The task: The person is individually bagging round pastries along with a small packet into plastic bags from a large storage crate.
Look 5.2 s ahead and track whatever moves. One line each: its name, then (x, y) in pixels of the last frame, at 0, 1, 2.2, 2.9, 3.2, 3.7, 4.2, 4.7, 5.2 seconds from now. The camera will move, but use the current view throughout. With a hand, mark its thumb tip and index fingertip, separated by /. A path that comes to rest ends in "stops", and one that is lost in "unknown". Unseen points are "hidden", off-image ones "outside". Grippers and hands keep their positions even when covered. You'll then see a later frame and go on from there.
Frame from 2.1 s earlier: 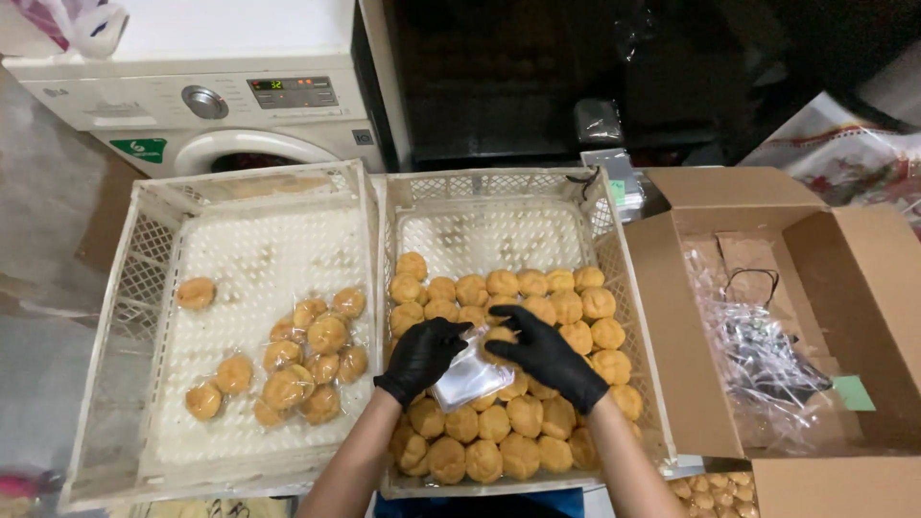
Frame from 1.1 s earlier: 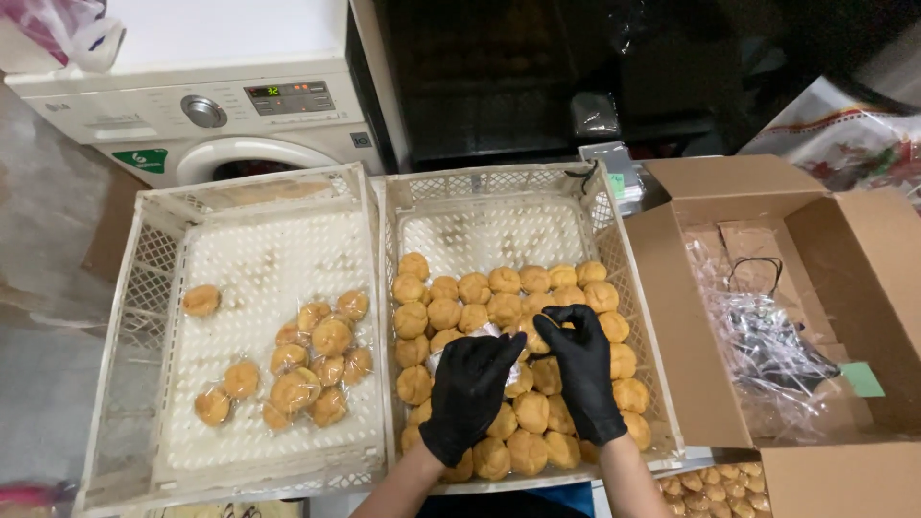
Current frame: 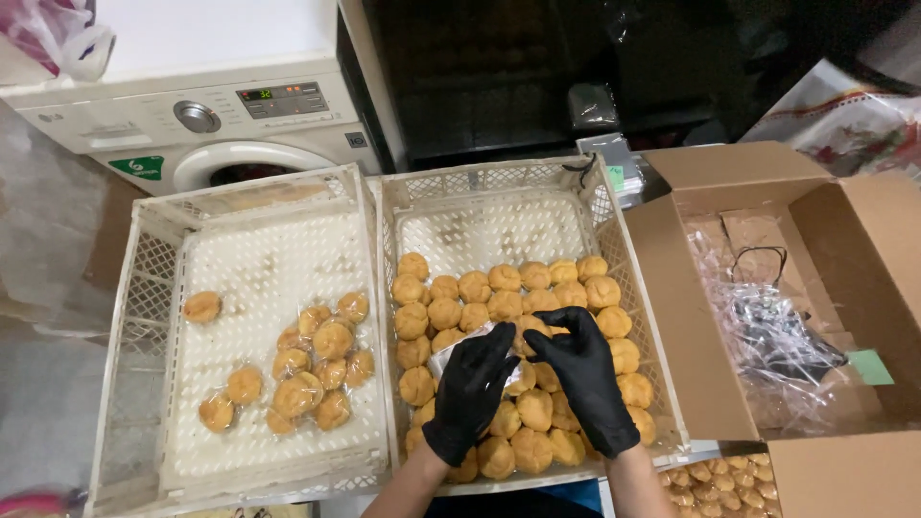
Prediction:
round golden pastry: (530, 337) (514, 384) (518, 391) (491, 368) (510, 377) (502, 376) (479, 374) (477, 398) hidden
small clear plastic bag: (520, 350) (513, 385) (519, 391) (494, 368) (515, 381) (502, 373) (479, 371) (477, 398) hidden
left hand: (514, 361)/(511, 331) (531, 396)/(532, 354) (525, 366)/(533, 349) (485, 344)/(500, 326) (502, 346)/(509, 327) (486, 365)/(491, 339) (462, 357)/(471, 341) (470, 393)/(459, 355) (386, 353)/(313, 302)
right hand: (531, 334)/(542, 325) (530, 384)/(528, 373) (648, 316)/(637, 302) (753, 241)/(741, 233) (536, 379)/(541, 355) (533, 361)/(523, 344) (502, 371)/(498, 330) (511, 374)/(507, 389) (411, 287)/(412, 258)

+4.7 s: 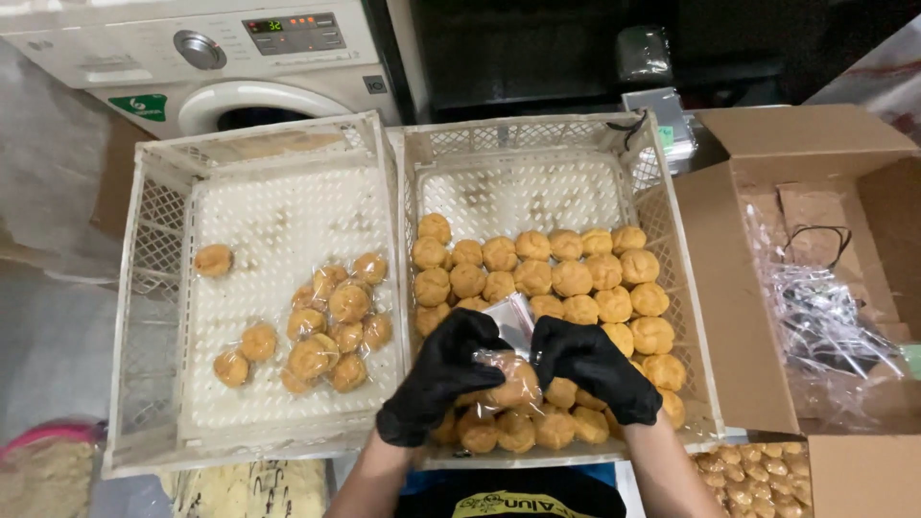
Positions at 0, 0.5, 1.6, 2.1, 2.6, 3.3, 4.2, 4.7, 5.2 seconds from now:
round golden pastry: (512, 383) hidden (246, 260) stops
round golden pastry: hidden hidden (504, 329) (503, 329) (542, 315) (526, 348) (534, 385) (513, 372) (510, 359)
small clear plastic bag: (512, 383) hidden (246, 260) stops
small clear plastic bag: hidden hidden (484, 332) (476, 326) (516, 331) (526, 349) (535, 380) (518, 370) (514, 359)
left hand: (500, 372)/(488, 330) (409, 325)/(331, 268) (485, 311)/(487, 301) (456, 299)/(459, 274) (517, 343)/(519, 317) (538, 360)/(528, 325) (558, 363)/(559, 326) (525, 347)/(534, 318) (510, 339)/(528, 319)
right hand: (547, 355)/(539, 369) (433, 251)/(434, 220) (503, 343)/(503, 301) (507, 343)/(508, 303) (553, 316)/(565, 300) (553, 342)/(541, 334) (559, 335)/(557, 326) (782, 270)/(779, 262) (839, 239)/(826, 227)

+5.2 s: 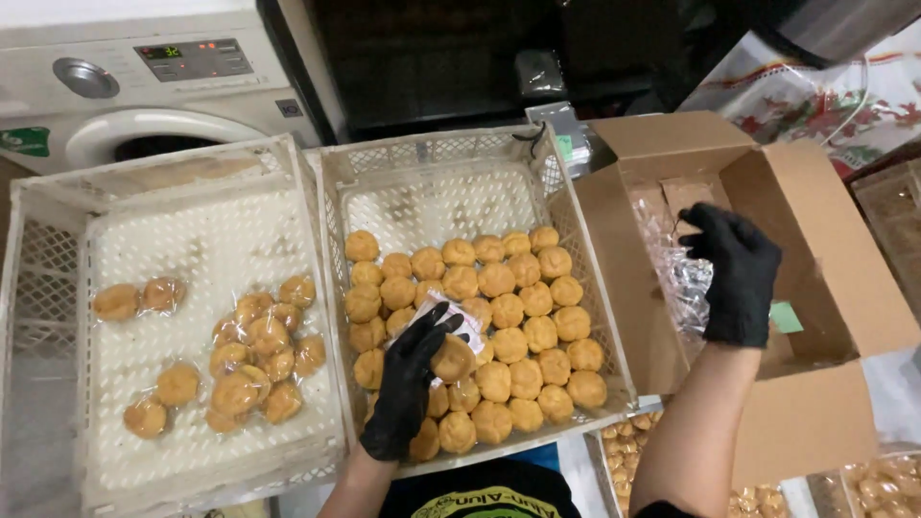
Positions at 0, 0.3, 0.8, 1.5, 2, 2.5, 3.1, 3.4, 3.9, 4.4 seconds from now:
round golden pastry: (450, 358) (466, 365) (483, 374) (270, 327) (161, 327) stops
round golden pastry: (361, 246) (361, 246) (361, 246) (361, 246) (361, 246) (359, 245) (394, 245) (444, 335) (500, 301) (498, 306)
small clear plastic bag: (455, 358) (476, 365) (483, 372) (270, 327) (161, 327) stops
small clear plastic bag: hidden hidden hidden hidden (437, 332) (433, 348) (441, 339) (432, 338) (454, 331) (466, 324)
stack of clear plastic bags: (437, 325) (437, 325) (437, 325) (437, 325) (415, 348) (428, 347) stops
left hand: (443, 335)/(459, 314) (446, 329)/(456, 306) (458, 332)/(468, 319) (307, 324)/(210, 281) (441, 322)/(417, 292) (413, 318)/(426, 296) (419, 316)/(429, 301) (418, 314)/(424, 302) (432, 323)/(441, 298) (444, 341)/(460, 314)
right hand: (706, 216)/(696, 207) (522, 344)/(521, 335) (504, 354)/(488, 346) (510, 341)/(496, 334) (444, 360)/(441, 234) (365, 257)/(365, 243) (394, 254)/(393, 229) (449, 338)/(434, 301) (504, 301)/(514, 272) (512, 298)/(518, 296)

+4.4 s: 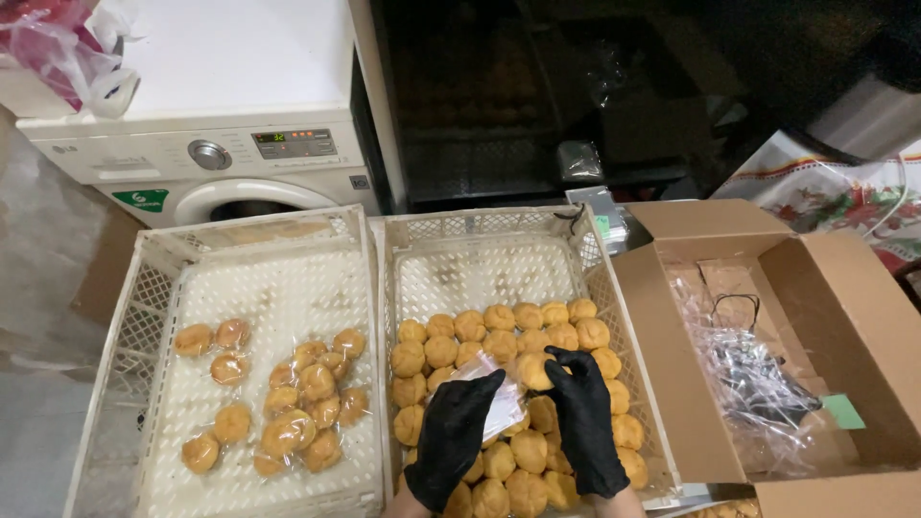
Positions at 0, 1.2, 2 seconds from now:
round golden pastry: (535, 371) (502, 419) (530, 441)
small clear plastic bag: (505, 386) (505, 423) (531, 441)
left hand: (483, 401)/(500, 376) (522, 419)/(515, 379) (533, 420)/(534, 385)
right hand: (549, 365)/(554, 364) (530, 420)/(519, 402) (619, 363)/(616, 352)

